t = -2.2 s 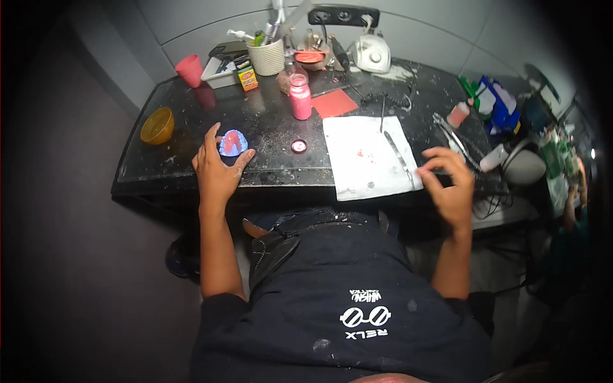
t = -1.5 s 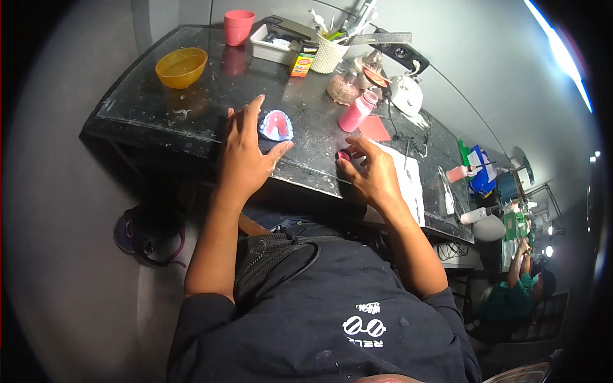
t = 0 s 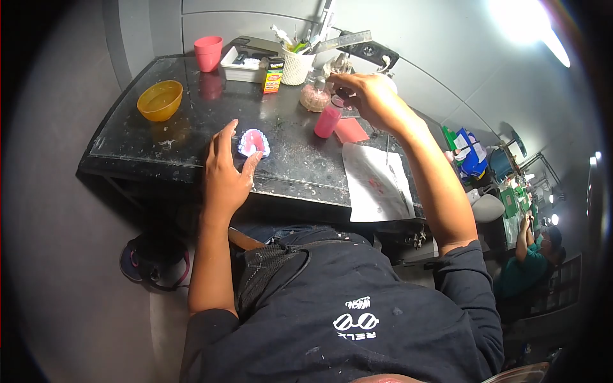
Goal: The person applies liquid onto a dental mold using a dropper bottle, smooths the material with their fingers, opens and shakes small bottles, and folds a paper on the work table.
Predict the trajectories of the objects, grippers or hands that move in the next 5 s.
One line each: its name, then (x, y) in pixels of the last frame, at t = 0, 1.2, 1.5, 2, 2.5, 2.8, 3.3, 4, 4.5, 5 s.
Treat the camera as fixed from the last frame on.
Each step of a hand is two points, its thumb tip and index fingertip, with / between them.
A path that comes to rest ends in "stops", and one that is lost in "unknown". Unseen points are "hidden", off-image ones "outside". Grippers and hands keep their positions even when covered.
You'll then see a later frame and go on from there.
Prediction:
left hand: (255, 151)/(236, 118) (257, 150)/(233, 117) (263, 152)/(241, 120) (347, 135)/(329, 95) (339, 126)/(340, 118) (347, 125)/(340, 122) (346, 122)/(341, 119) (359, 138)/(352, 143) (337, 168)/(347, 155) (354, 134)/(345, 135)
right hand: (349, 94)/(329, 74) (344, 106)/(331, 88) (342, 105)/(343, 101) (350, 117)/(341, 108) (327, 117)/(346, 108) (336, 113)/(352, 117) (344, 99)/(359, 111) (350, 130)/(366, 132) (357, 148)/(368, 148) (353, 126)/(361, 139)

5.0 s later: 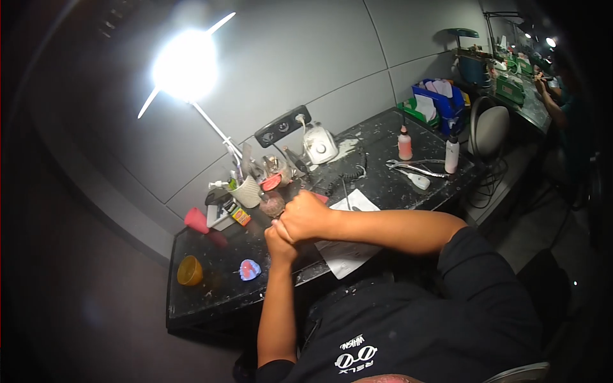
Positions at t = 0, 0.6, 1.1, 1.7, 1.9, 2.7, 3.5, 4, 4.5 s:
black bottle cap: hidden hidden (283, 224) (269, 224) (273, 228) (261, 225) (278, 223) (258, 224) hidden
bright pink bottle: hidden hidden (286, 233) (283, 233) (283, 237) (271, 231) (290, 238) (277, 235) (270, 243)
white squeeze bottle with black nozzle: (451, 155) (451, 155) (416, 173) (345, 207) (300, 232) (289, 227) (305, 235) (288, 222) (276, 224)
small clear dropper bottle: (419, 180) (419, 180) (419, 180) (419, 180) (419, 180) hidden (315, 220) hidden hidden
salmon pink squeeze bottle: (404, 146) (404, 146) (404, 146) (404, 146) (404, 146) (404, 146) (404, 146) (404, 145) (412, 133)
left hand: (294, 220)/(292, 224) (286, 220)/(294, 229) (296, 230)/(289, 230) (298, 224)/(290, 222) (297, 244)/(294, 214) (289, 223)/(281, 216) (300, 229)/(299, 213) (283, 217)/(270, 205) (268, 217)/(263, 209)
right hand: (278, 223)/(297, 221) (284, 224)/(300, 222) (417, 141)/(437, 117) (337, 220)/(329, 194) (298, 252)/(283, 220) (373, 182)/(376, 159) (308, 213)/(308, 213) (402, 139)/(416, 118) (412, 137)/(418, 127)

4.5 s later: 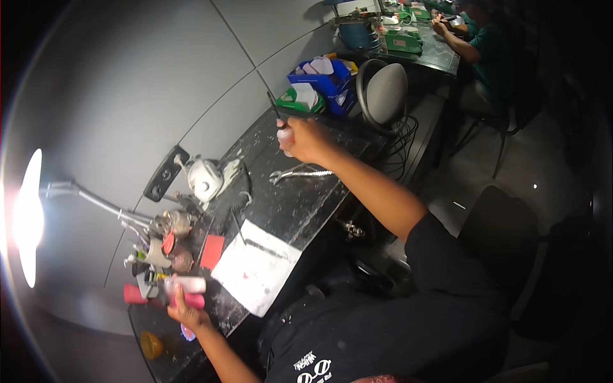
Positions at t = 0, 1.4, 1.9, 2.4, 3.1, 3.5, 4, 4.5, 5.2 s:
black bottle cap: hidden hidden (170, 312) (178, 319) (191, 328) (198, 333) stops
bright pink bottle: (192, 301) (186, 315) (192, 313) (199, 308) (199, 332) (207, 333) (204, 336) stops
white squeeze bottle with black nozzle: (187, 284) (175, 302) (186, 297) (194, 291) (201, 315) (207, 313) stops
salmon pink squeeze bottle: (285, 137) (440, 56) stops
flat metal wax knife: (265, 250) (265, 250) (265, 250) (265, 250) (265, 250) (265, 250) (259, 247) (274, 200) hidden
left hand: (176, 282)/(171, 274) (164, 302)/(163, 294) (176, 295)/(169, 292) (185, 283)/(182, 287) (200, 312)/(190, 313) (205, 315)/(196, 312) (205, 319)/(191, 312) stops
right hand: (284, 143)/(289, 127) (436, 68)/(453, 61) (456, 239)/(465, 224) (461, 217)/(466, 207) (452, 231)/(459, 217) (345, 261)/(344, 252) (278, 254)/(277, 243) (289, 202)/(288, 194) (236, 214)/(241, 199)

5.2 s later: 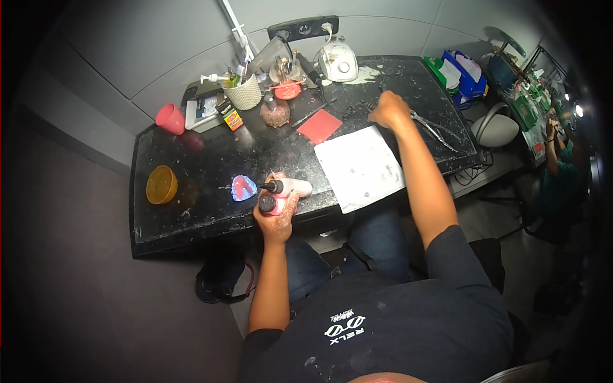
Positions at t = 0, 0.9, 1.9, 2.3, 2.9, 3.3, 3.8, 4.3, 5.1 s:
thin metal carving tool: hidden (383, 115) hidden hidden (394, 126) stops
white paper tissue: (359, 169) (359, 169) (360, 170) (363, 157) (360, 166) (355, 153) (360, 147) (364, 161) (387, 173)
right hand: (374, 116)/(382, 107) (386, 110)/(386, 110) (376, 140)/(377, 137) (382, 125)/(380, 119) (366, 189)/(365, 180) (372, 156)/(370, 149) (374, 157)/(372, 147) (375, 163)/(375, 155) (398, 173)/(391, 162)

